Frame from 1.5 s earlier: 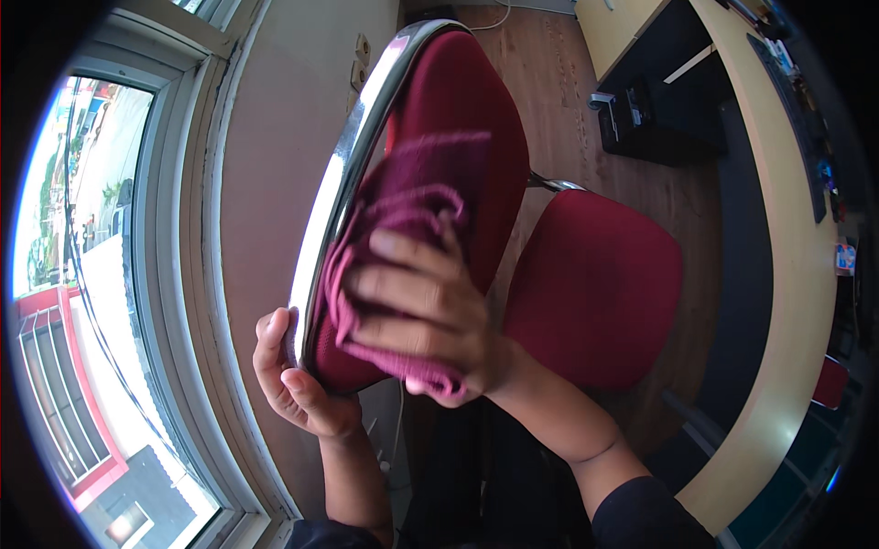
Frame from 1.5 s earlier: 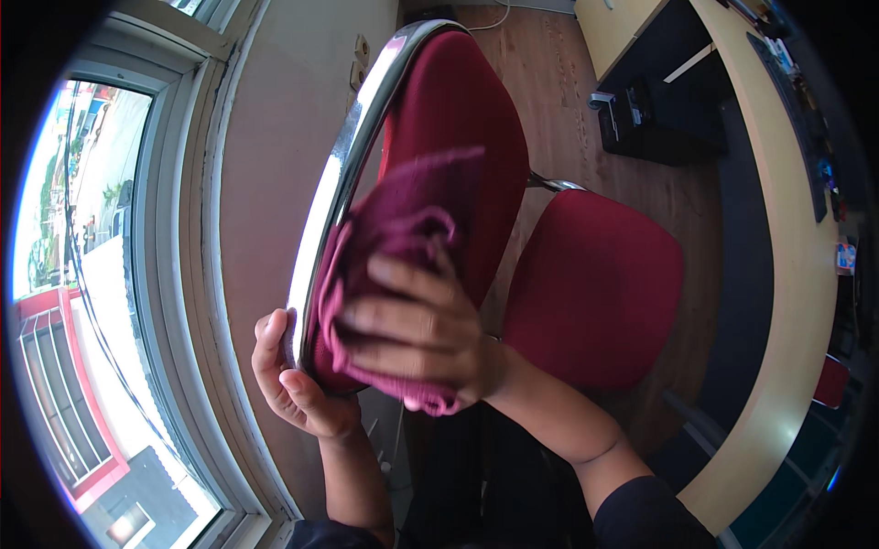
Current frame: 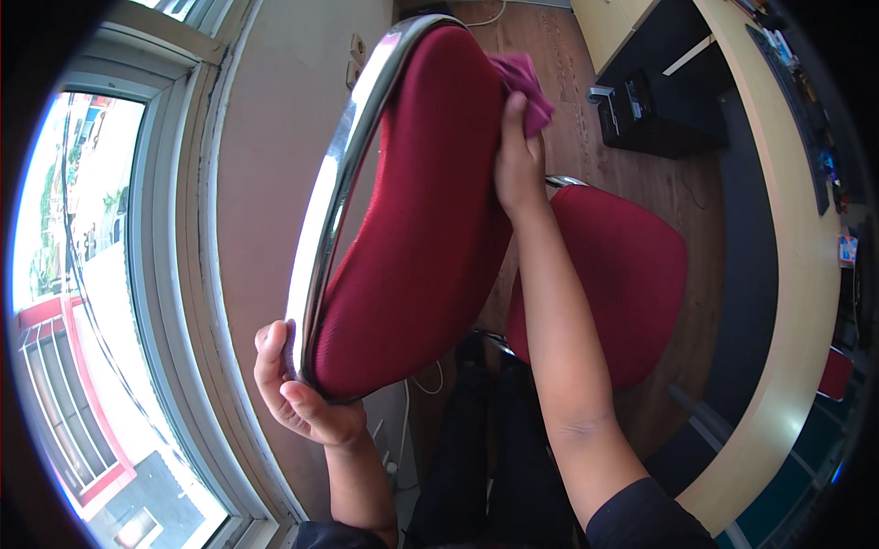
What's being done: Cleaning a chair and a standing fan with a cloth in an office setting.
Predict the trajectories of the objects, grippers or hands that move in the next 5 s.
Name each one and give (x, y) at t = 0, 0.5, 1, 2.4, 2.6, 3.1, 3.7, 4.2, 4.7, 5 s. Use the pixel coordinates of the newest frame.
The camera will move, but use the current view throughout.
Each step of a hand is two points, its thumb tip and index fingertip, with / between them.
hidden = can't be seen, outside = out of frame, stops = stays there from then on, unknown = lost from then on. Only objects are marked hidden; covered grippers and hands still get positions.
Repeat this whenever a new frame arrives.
maroon cleaning cloth: (522, 91) (506, 282) (457, 328) (642, 471) (649, 474) (649, 453) (650, 459) (650, 466) (652, 455) (680, 502)
red chair with chrome frame: (494, 254) (486, 255) (495, 255) (573, 326) (571, 329) (670, 365) (746, 365) (759, 358) (757, 359) (724, 422)
left hand: (285, 392)/(260, 327) (279, 391)/(267, 320) (267, 392)/(240, 325) (336, 273)/(362, 261) (336, 288)/(362, 251) (530, 377)/(535, 343) (695, 389)/(671, 369) (724, 379)/(695, 355) (718, 375)/(689, 351) (663, 440)/(647, 425)
right hand: (518, 96)/(496, 84) (501, 290)/(495, 273) (446, 355)/(454, 319) (663, 470)/(648, 470) (677, 478)/(658, 476) (673, 455)/(685, 446) (667, 459)/(684, 447) (666, 464)/(684, 451) (677, 458)/(670, 439) (695, 517)/(698, 490)

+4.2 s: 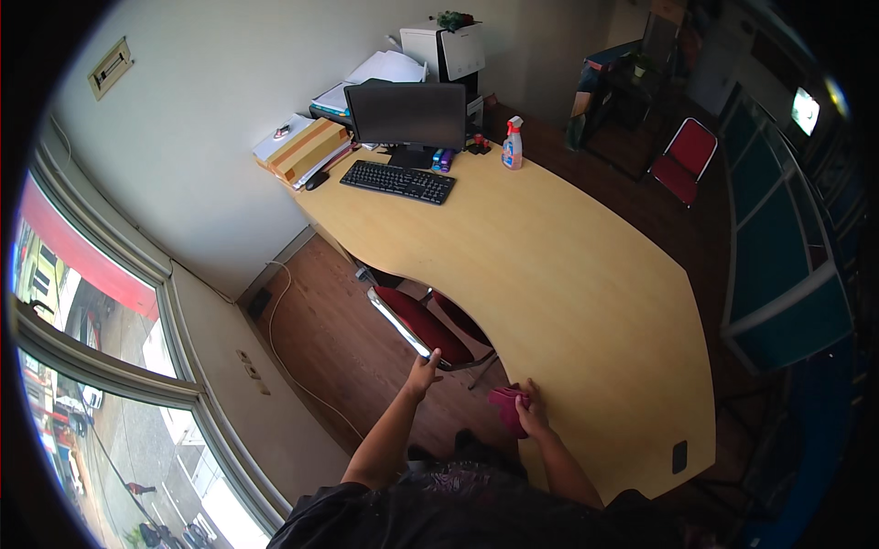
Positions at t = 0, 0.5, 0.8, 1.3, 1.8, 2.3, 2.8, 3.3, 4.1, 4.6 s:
maroon cleaning cloth: (510, 408) (509, 402) (529, 403) (579, 448) (500, 512) (501, 531) outside outside outside outside
red chair with chrome frame: (427, 324) (430, 328) (489, 386) stops
left hand: (438, 346)/(437, 350) (438, 347)/(433, 352) (473, 393)/(471, 396) (548, 400)/(550, 411) (515, 483)/(519, 494) (514, 517)/(518, 521) outside outside outside outside
right hand: (515, 398)/(530, 378) (521, 387)/(519, 383) (562, 395)/(543, 384) (602, 468)/(602, 443) (512, 541)/(516, 524) outside/(493, 548) outside outside outside outside

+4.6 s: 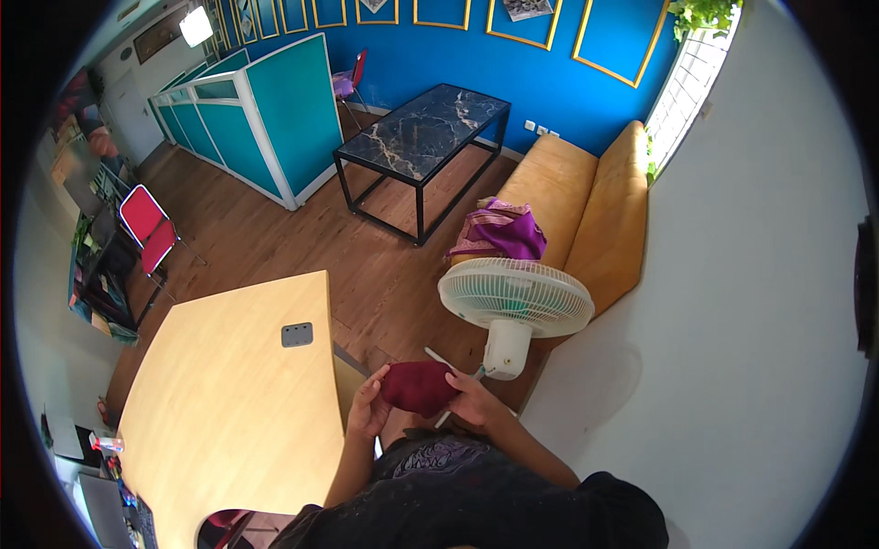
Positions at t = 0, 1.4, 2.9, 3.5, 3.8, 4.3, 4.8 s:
maroon cleaning cloth: (418, 387) (454, 262) (431, 320) (501, 322) (524, 304) (445, 396) (414, 363)
white standing fan: (514, 303) (514, 303) (514, 303) (504, 316) (489, 329) (501, 321) (496, 320)
left hand: (375, 382)/(389, 367) (438, 244)/(463, 230) (460, 235)/(474, 246) (533, 283)/(551, 291) (544, 289)/(556, 294) (542, 285)/(549, 293) (544, 277)/(552, 287)
right hand: (450, 373)/(428, 366) (478, 281)/(472, 276) (405, 328)/(439, 342) (521, 298)/(538, 314) (528, 270)/(553, 278) (445, 399)/(449, 417) (415, 376)/(412, 377)

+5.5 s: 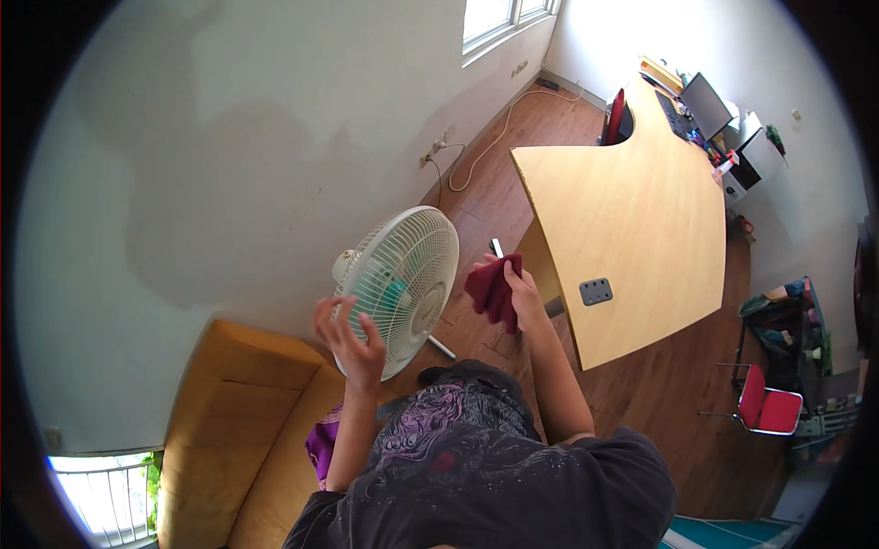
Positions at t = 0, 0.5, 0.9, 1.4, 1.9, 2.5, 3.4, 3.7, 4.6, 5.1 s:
maroon cleaning cloth: (494, 290) (500, 331) (497, 358) (495, 332) (473, 294) (420, 225) (456, 226) (450, 226) (433, 346) (456, 260)
white standing fan: (394, 290) (394, 290) (394, 290) (394, 290) (394, 290) (390, 293) (393, 292) (393, 293) (380, 292) (381, 303)
left hand: (359, 313)/(350, 295) (457, 318)/(457, 308) (463, 320)/(461, 303) (460, 332)/(449, 287) (443, 296)/(440, 276) (341, 298)/(321, 287) (316, 296)/(319, 285) (320, 298)/(321, 287) (309, 300)/(292, 288) (315, 289)/(314, 279)
right hand: (508, 260)/(486, 260) (511, 303)/(496, 314) (540, 333)/(509, 328) (540, 318)/(511, 303) (504, 266)/(474, 273) (416, 241)/(412, 220) (458, 219)/(444, 226) (444, 227)/(434, 228) (441, 365)/(435, 358) (433, 293)/(431, 265)

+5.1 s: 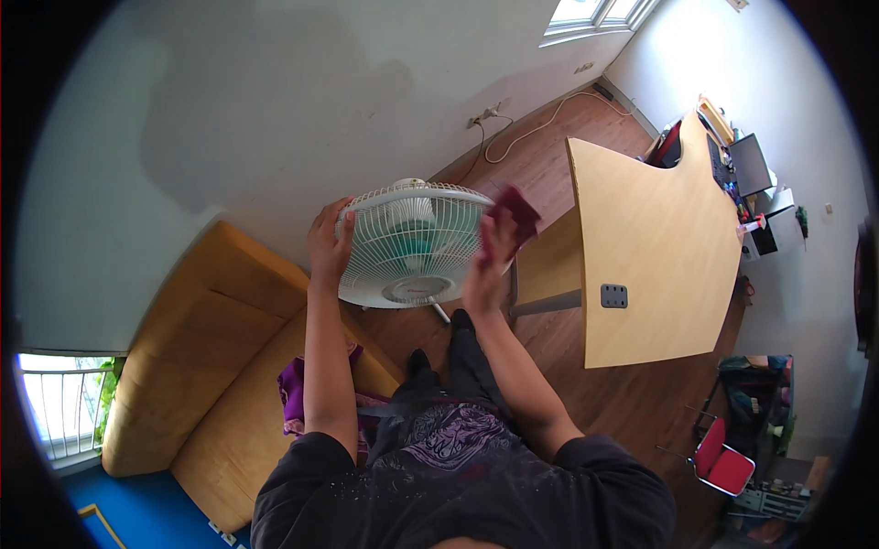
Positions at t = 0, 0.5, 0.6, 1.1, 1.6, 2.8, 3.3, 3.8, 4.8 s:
maroon cleaning cloth: (510, 222) (473, 288) (482, 287) (389, 314) (417, 198) (399, 350) (405, 318) (415, 212) (490, 285)
white standing fan: (416, 244) (418, 239) (424, 238) (410, 241) (398, 252) (385, 240) (385, 240) (381, 241) (398, 244)
left hand: (352, 210)/(351, 199) (338, 205)/(342, 197) (339, 208)/(342, 200) (325, 214)/(324, 199) (359, 250)/(334, 228) (359, 308)/(361, 294) (383, 322)/(381, 304) (396, 225)/(391, 200) (382, 213)/(384, 197)
right hand: (476, 248)/(482, 220) (435, 301)/(443, 277) (449, 288)/(465, 275) (432, 304)/(410, 294) (439, 206)/(425, 188) (402, 322)/(402, 319) (420, 304)/(419, 296) (408, 227)/(409, 193) (527, 280)/(505, 263)

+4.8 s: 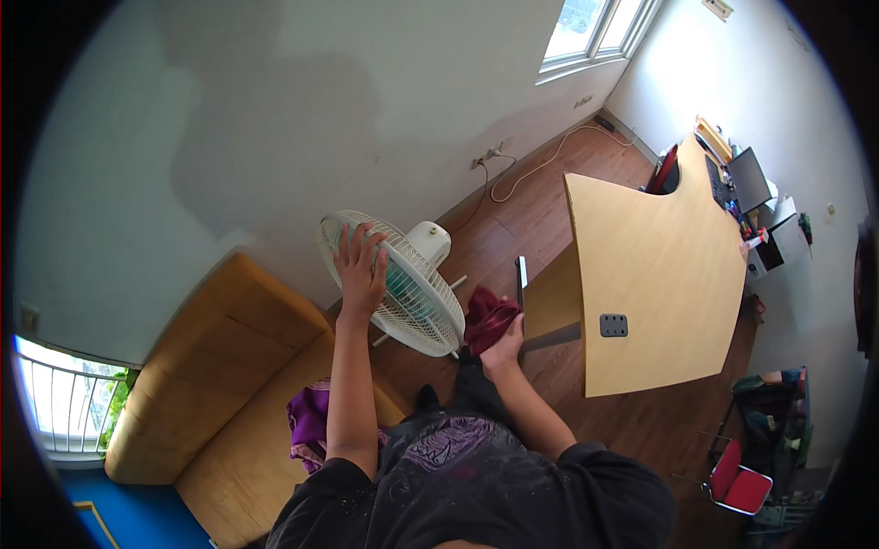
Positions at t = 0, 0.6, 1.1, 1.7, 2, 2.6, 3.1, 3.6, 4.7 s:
maroon cleaning cloth: (489, 318) (504, 238) (503, 217) (419, 226) (388, 258) (386, 243) (395, 232) (424, 249) (521, 219)
white standing fan: (398, 280) (410, 270) (429, 247) (437, 253) (431, 254) (430, 251) (426, 249) (426, 249) (442, 256)
left hand: (383, 251)/(385, 236) (390, 250)/(387, 235) (483, 208)/(477, 202) (415, 252)/(404, 240) (418, 261)/(412, 249) (433, 261)/(429, 253) (449, 254)/(441, 247) (457, 254)/(444, 247) (386, 278)/(367, 261)
right hand: (524, 312)/(503, 297) (553, 228)/(509, 204) (544, 211)/(489, 200) (436, 251)/(414, 232) (396, 251)/(385, 245) (396, 235)/(390, 244) (411, 254)/(391, 244) (440, 267)/(419, 250) (538, 202)/(524, 208)

